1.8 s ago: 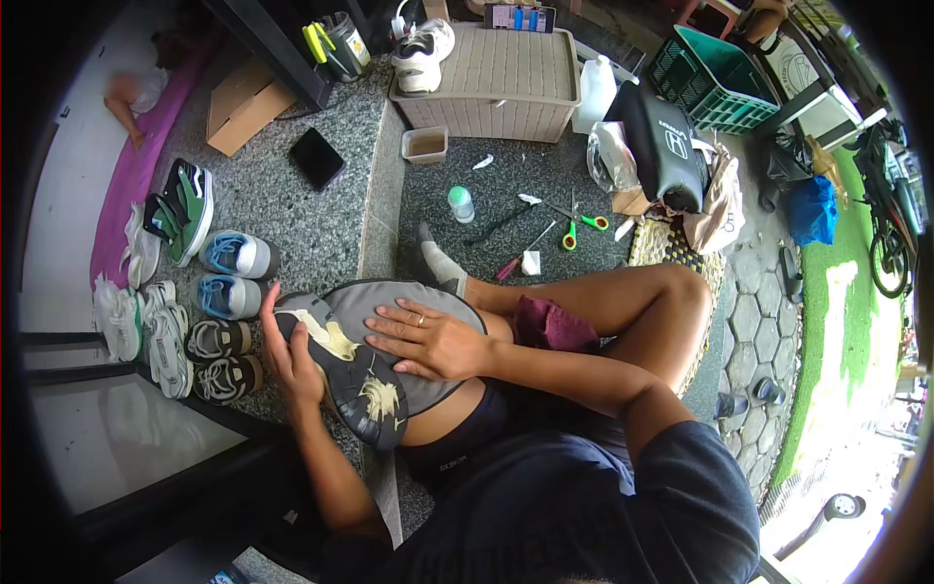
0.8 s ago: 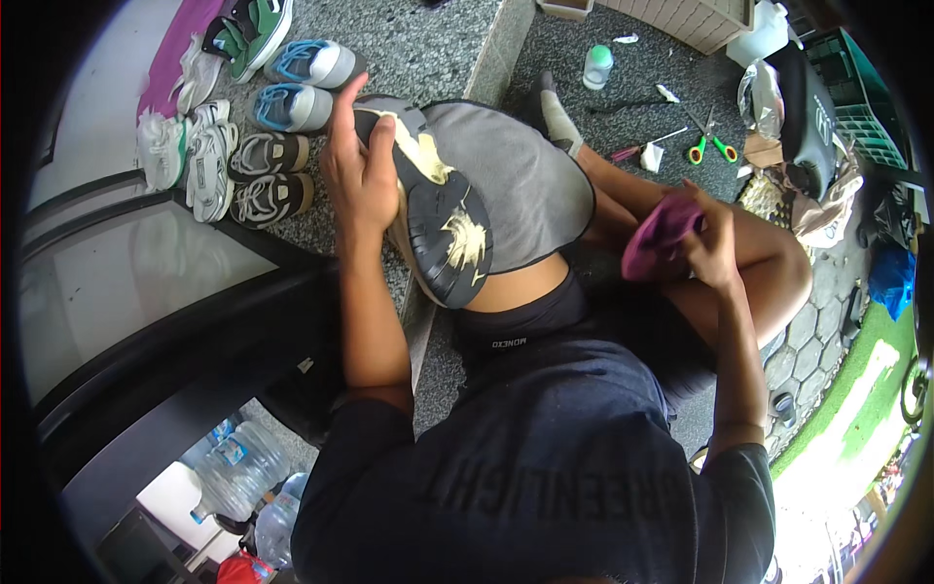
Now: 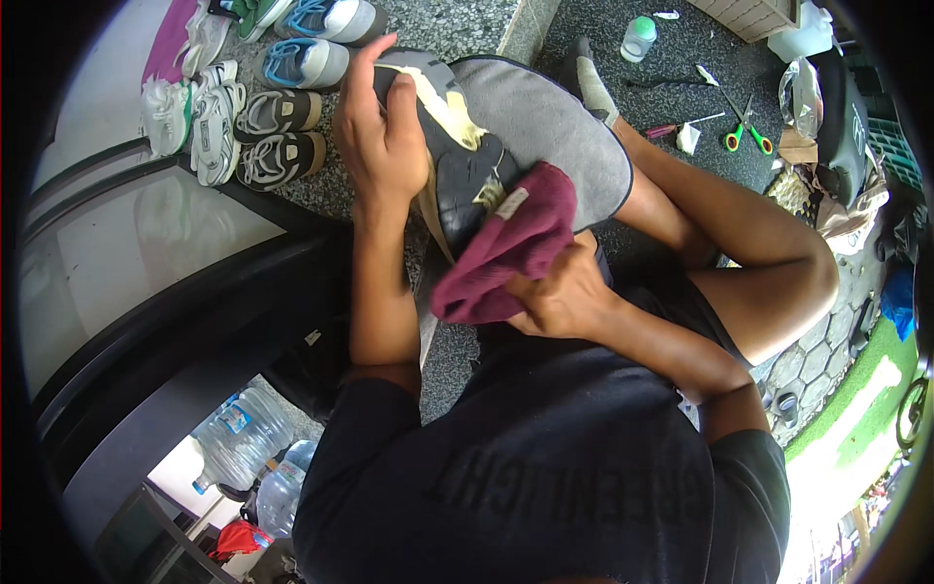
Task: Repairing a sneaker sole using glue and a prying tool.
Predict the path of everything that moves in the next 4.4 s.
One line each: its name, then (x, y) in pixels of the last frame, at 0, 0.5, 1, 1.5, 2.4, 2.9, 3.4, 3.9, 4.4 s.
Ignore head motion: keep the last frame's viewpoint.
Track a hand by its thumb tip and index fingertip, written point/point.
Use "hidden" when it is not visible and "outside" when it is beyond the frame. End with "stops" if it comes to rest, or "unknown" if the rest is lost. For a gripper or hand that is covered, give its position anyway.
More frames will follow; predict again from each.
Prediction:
white sneaker with black and cream sole: (455, 153) (478, 199) (450, 169) (451, 169) (440, 171) (459, 168) (460, 165) stops
maroon cloth: (506, 245) (469, 103) (554, 227) (549, 253) (672, 231) stops
pink-handled screwdriver: (677, 127) (677, 127) (677, 127) (677, 127) (677, 127) (683, 88) (641, 123) (606, 131) (576, 93)
left hand: (401, 74)/(395, 42) (428, 69)/(424, 35) (393, 84)/(399, 46) (388, 102)/(392, 59) (375, 90)/(374, 48) (398, 93)/(401, 49) (395, 92)/(401, 49) (397, 93)/(402, 49) (400, 86)/(404, 46)
right hand: (498, 310)/(503, 276) (461, 145)/(481, 105) (540, 251)/(553, 249) (536, 303)/(532, 282) (712, 148)/(710, 133) (688, 97)/(689, 86) (575, 135)/(572, 121) (495, 170)/(490, 164) (490, 165)/(492, 161)

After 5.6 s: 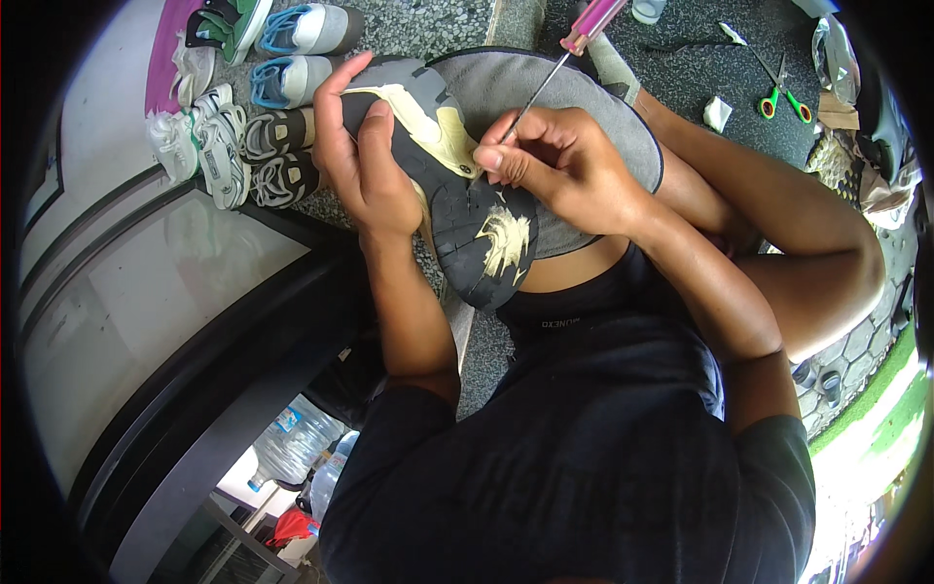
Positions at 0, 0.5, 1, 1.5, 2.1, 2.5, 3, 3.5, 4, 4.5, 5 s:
pink-handled screwdriver: (560, 63) (558, 71) (548, 69) (538, 67) (537, 54) (515, 61) (512, 66) (684, 125) (599, 113) (556, 91) (594, 114)
right hand: (478, 170)/(479, 173) (479, 174)/(480, 179) (477, 183)/(480, 182) (474, 180)/(477, 181) (468, 161)/(480, 173) (480, 174)/(482, 181) (500, 179)/(495, 181) (555, 142)/(545, 138) (475, 187)/(468, 182) (467, 192)/(467, 181) (480, 191)/(479, 185)

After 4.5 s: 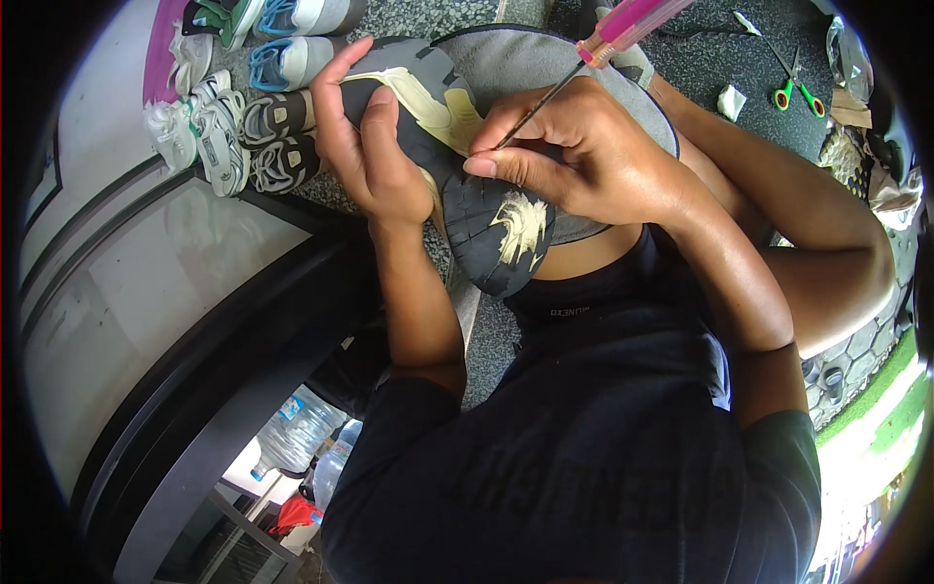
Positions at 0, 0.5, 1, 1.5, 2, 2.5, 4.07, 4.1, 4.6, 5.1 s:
pink-handled screwdriver: (578, 69) (615, 92) (613, 86) (609, 89) (608, 85) (606, 88) (604, 84) (604, 84) (620, 95) (625, 117)
right hand: (482, 172)/(480, 160) (495, 171)/(493, 165) (495, 169)/(489, 165) (494, 171)/(493, 168) (489, 172)/(486, 173) (485, 174)/(487, 175) (478, 166)/(475, 176) (478, 167)/(475, 178) (486, 166)/(522, 180) (479, 174)/(486, 171)

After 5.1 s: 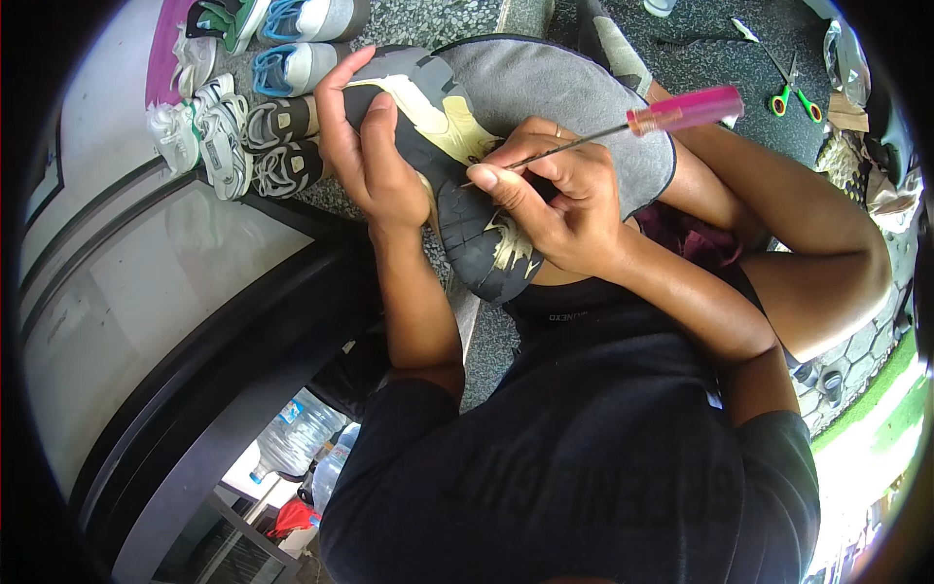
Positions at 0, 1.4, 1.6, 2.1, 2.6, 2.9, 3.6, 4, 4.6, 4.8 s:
white sneaker with black and cream sole: (450, 169) (453, 175) (454, 172) (443, 220) (604, 216) (726, 201) (705, 216) (479, 307) (549, 275) (516, 276)
pink-handled screwdriver: (620, 128) outside (708, 15) (691, 40) stops
white cotton pad: (728, 108) (728, 108) (728, 108) (728, 108) (728, 108) (728, 108) (728, 108) (728, 108) (710, 84) (667, 120)
left hand: (380, 95)/(373, 49) (388, 116)/(312, 60) (394, 110)/(326, 51) (392, 187)/(263, 112) (332, 456)/(274, 191) (496, 302)/(494, 124) (653, 401)/(554, 152) (298, 303)/(340, 186) (497, 174)/(528, 163) (525, 140)/(539, 111)
right hand: (480, 183)/(486, 179) (667, 35)/(649, 44) (711, 56)/(709, 56) (552, 213)/(556, 107) (661, 235)/(688, 212) (730, 219)/(842, 167) (718, 209)/(785, 117) (682, 235)/(669, 207) (720, 90)/(720, 78) (690, 120)/(686, 99)

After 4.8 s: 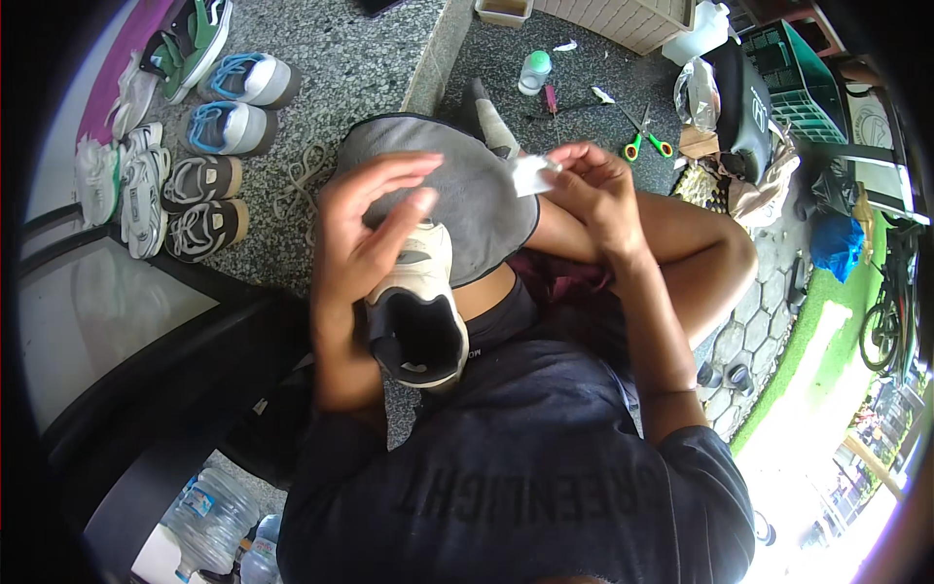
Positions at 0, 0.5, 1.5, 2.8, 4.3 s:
white cotton pad: (531, 175) (488, 160) (517, 152) (498, 131) (465, 130)
left hand: (423, 191)/(435, 169) (487, 154)/(502, 126) (515, 130)/(511, 124) (489, 117)/(496, 104) (432, 128)/(431, 116)
right hand: (549, 172)/(546, 156) (517, 165)/(511, 139) (541, 133)/(551, 102) (522, 72)/(533, 68) outside

